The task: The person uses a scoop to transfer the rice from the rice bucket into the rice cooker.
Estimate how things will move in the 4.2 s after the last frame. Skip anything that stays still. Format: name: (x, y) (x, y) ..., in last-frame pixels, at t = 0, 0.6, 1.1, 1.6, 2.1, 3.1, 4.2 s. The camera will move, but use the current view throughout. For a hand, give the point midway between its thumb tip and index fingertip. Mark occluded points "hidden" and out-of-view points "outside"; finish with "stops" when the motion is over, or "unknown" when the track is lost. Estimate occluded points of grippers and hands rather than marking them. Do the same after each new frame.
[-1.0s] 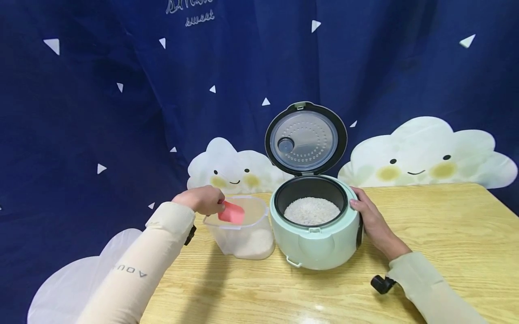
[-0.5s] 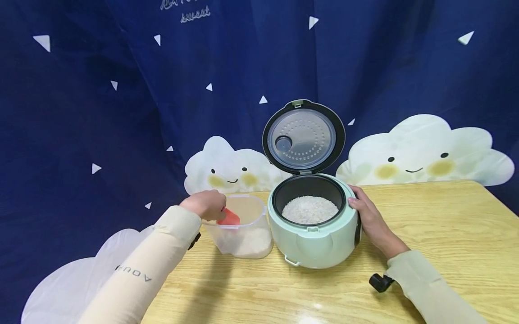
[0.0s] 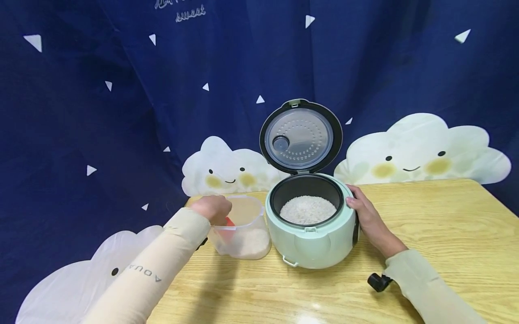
pink plastic scoop: (226, 229) (230, 236) (234, 239) (241, 240) (248, 240) stops

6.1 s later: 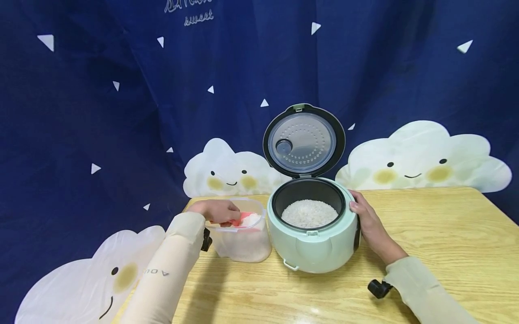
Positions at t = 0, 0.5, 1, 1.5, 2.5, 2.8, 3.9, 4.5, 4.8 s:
pink plastic scoop: (244, 221) (243, 216) (242, 214) (242, 215) (242, 203) (248, 197) (283, 193) (292, 196) (292, 197)
left hand: (236, 222) (231, 217) (231, 218) (234, 221) (234, 208) (239, 202) (273, 194) (280, 193) (280, 193)

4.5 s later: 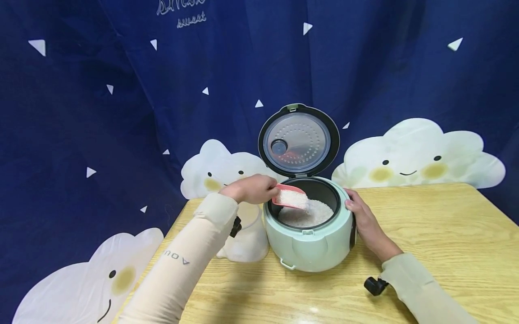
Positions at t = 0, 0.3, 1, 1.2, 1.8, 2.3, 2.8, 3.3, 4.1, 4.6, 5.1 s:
pink plastic scoop: (288, 196) (288, 197) (287, 195) (287, 196) (282, 192) (260, 191) (232, 203) (213, 211) (169, 211) (165, 215) (182, 218)
left hand: (276, 193) (276, 193) (277, 191) (277, 192) (270, 189) (246, 194) (219, 207) (200, 215) (166, 223) (164, 227) (181, 230)

